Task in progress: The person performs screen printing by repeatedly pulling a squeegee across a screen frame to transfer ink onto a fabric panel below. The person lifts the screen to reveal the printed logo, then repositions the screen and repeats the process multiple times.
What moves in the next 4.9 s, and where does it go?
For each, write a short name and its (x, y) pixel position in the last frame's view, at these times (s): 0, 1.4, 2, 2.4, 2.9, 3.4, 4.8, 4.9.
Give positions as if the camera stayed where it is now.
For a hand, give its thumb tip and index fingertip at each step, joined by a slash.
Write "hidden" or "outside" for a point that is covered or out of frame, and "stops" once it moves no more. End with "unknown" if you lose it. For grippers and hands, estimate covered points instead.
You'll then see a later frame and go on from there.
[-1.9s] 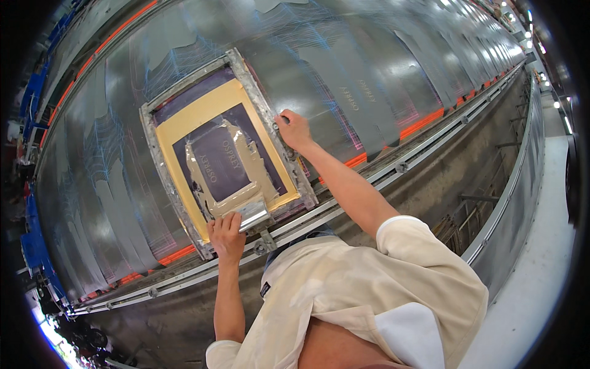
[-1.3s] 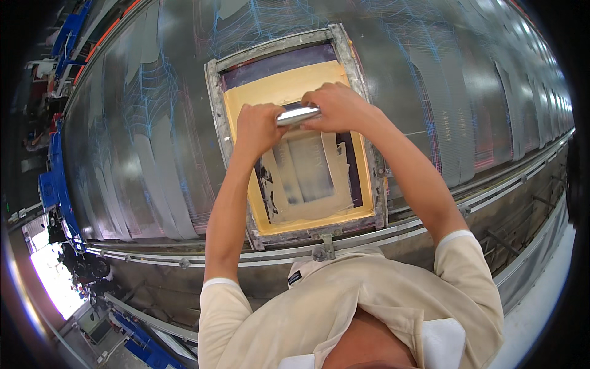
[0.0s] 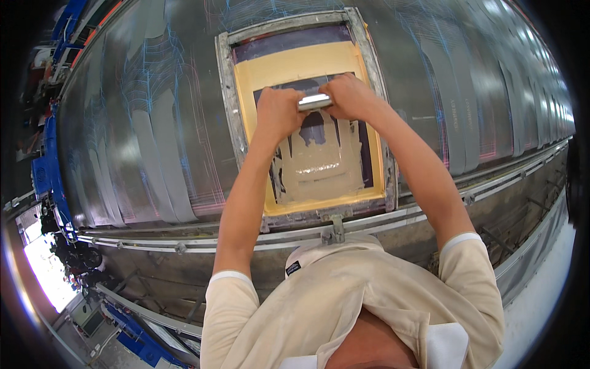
metal screen printing frame with yellow tape: (309, 122) (228, 133) (221, 136) (221, 137) (221, 137) (221, 137) (140, 161) (141, 161)
metal-handled squeegee: (312, 102) (227, 195) (219, 150) (215, 110) (233, 178) (218, 105) (148, 207) (150, 208)
left hand: (306, 114)/(302, 104) (219, 203)/(220, 195) (209, 160)/(211, 150) (211, 122)/(208, 115) (226, 179)/(223, 175) (215, 116)/(211, 109) (146, 209)/(143, 204) (147, 212)/(144, 207)
right hand: (330, 110)/(329, 101) (286, 117)/(292, 119) (279, 115)/(290, 107) (226, 120)/(230, 108) (247, 177)/(247, 169) (232, 113)/(234, 103) (180, 140)/(190, 140) (179, 140)/(189, 141)

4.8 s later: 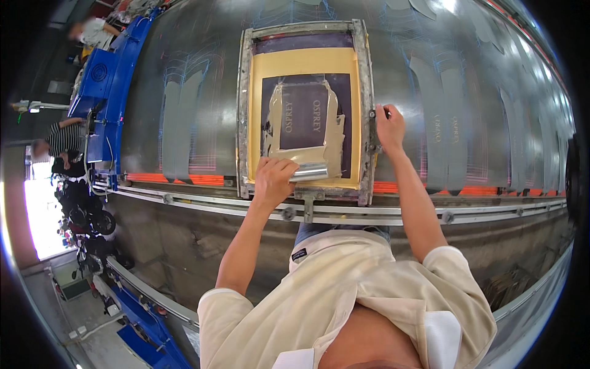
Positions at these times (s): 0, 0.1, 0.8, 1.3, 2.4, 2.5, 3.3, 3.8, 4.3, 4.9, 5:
metal screen printing frame with yellow tape: (305, 111) (306, 112) (302, 110) (297, 111) (297, 111) (297, 111) (286, 114) (206, 119) stops
metal-handled squeegee: (304, 171) (304, 174) (299, 103) (302, 97) (305, 119) (306, 151) (285, 160) (201, 180) (197, 129) (201, 126) (201, 152)
left hand: (296, 174)/(300, 164) (292, 179)/(296, 169) (290, 109)/(291, 100) (295, 106)/(293, 99) (295, 125)/(295, 119) (294, 149)/(296, 143) (265, 166)/(269, 155) (194, 187)/(194, 177) (190, 138)/(191, 127) (195, 134)/(195, 128) (195, 154)/(194, 148)
right hand: (380, 106)/(382, 112) (377, 106)/(379, 112) (374, 110)/(380, 115) (316, 106)/(316, 101) (317, 124)/(318, 119) (317, 152)/(318, 144) (359, 106)/(366, 113) (255, 108)/(264, 112) (242, 110)/(252, 107) (210, 133)/(211, 125) (211, 155)/(210, 148)

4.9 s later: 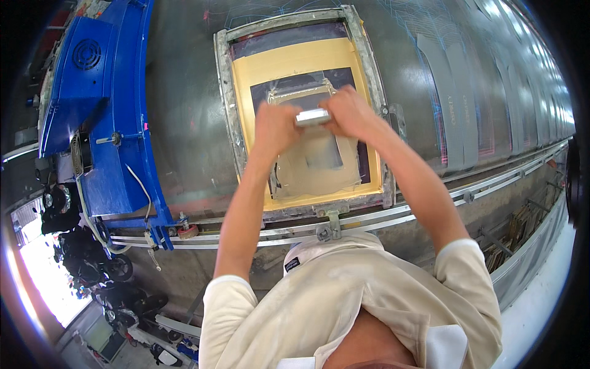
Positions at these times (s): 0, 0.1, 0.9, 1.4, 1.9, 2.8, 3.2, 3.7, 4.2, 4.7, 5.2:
metal screen printing frame with yellow tape: (304, 111) (304, 111) (304, 111) (304, 111) (307, 110) (324, 110) (314, 112) stops
metal-handled squeegee: (310, 117) (321, 154) (310, 95) (323, 168) (305, 101) (309, 177) (323, 169) (295, 144) (261, 139) (307, 130) (286, 185)
left hand: (301, 130)/(298, 121) (309, 158)/(309, 150) (301, 106)/(299, 101) (306, 180)/(312, 166) (294, 113)/(298, 103) (295, 188)/(302, 174) (304, 165)/(325, 163) (285, 137)/(301, 137) (270, 156)/(255, 157) (308, 148)/(296, 148) (277, 193)/(280, 178)
right hand: (329, 126)/(328, 115) (338, 155)/(337, 146) (326, 104)/(325, 94) (382, 101)/(393, 93) (389, 98)/(393, 99) (390, 101)/(395, 96) (384, 115)/(386, 106) (437, 189)/(435, 183) (455, 185)/(454, 179) (480, 179)/(481, 174) (474, 174)/(476, 171)

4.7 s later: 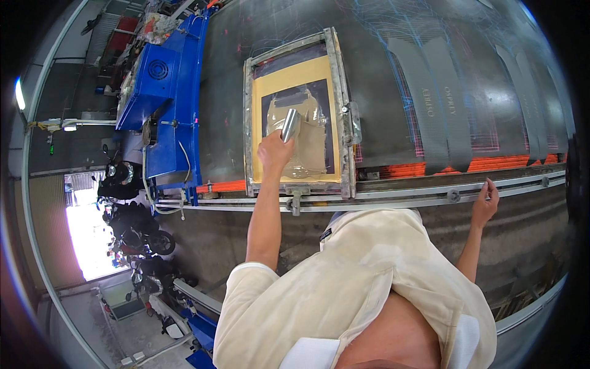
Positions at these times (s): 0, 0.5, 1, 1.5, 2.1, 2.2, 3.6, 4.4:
metal-handled squeegee: (289, 127) (274, 169) (267, 172) (269, 171) (269, 169) (269, 168) (264, 172) (262, 174)
left hand: (288, 140)/(281, 141) (266, 174)/(268, 162) (258, 176)/(265, 164) (259, 172)/(266, 162) (256, 172)/(266, 161) (256, 170)/(266, 159) (262, 172)/(261, 161) (260, 175)/(261, 162)
right hand: (485, 183)/(487, 178) (474, 175)/(476, 171) (474, 190)/(474, 185) (472, 174)/(476, 167) (483, 77)/(491, 69) (484, 77)/(492, 69) (488, 74)/(495, 65) (487, 74)/(494, 65)

